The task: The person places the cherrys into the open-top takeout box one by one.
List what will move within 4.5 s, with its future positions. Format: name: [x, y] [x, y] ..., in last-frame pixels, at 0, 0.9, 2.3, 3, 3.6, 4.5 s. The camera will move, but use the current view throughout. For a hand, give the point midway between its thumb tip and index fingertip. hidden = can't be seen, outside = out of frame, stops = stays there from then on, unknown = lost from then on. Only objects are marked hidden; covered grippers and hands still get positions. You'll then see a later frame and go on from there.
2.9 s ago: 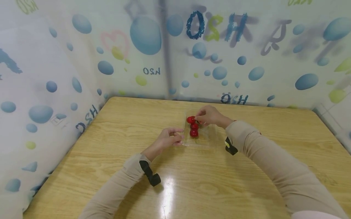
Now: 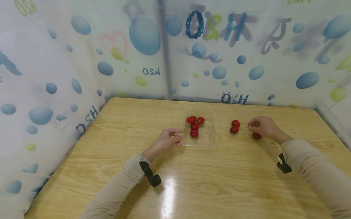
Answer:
single red cherry: [257, 135] [257, 135] [255, 132] [250, 129] [234, 125] [208, 129]
right hand: [246, 128] [248, 126] [253, 125] [250, 122] [233, 118] [205, 120]

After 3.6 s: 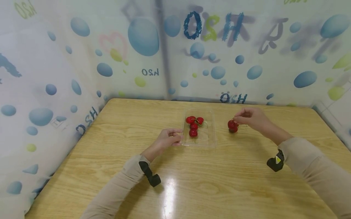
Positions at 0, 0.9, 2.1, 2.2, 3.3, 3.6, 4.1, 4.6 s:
single red cherry: [232, 125] [206, 129] [201, 130] [200, 130] [204, 132] stops
right hand: [232, 118] [204, 120] [198, 125] [198, 125] [200, 122] [205, 118] [222, 115] [233, 118]

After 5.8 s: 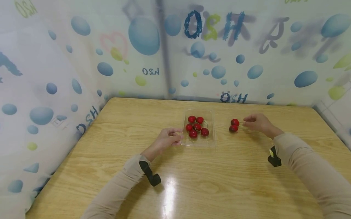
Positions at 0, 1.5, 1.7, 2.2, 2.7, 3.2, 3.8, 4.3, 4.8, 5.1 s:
pair of red cherries: [234, 125] [234, 127] [234, 127] [232, 127] [228, 125] [218, 122] [204, 126] [201, 131] [200, 134] [198, 135]
right hand: [241, 122] [242, 122] [241, 121] [238, 121] [232, 119] [221, 114] [205, 117] [197, 121] [195, 125] [193, 126]

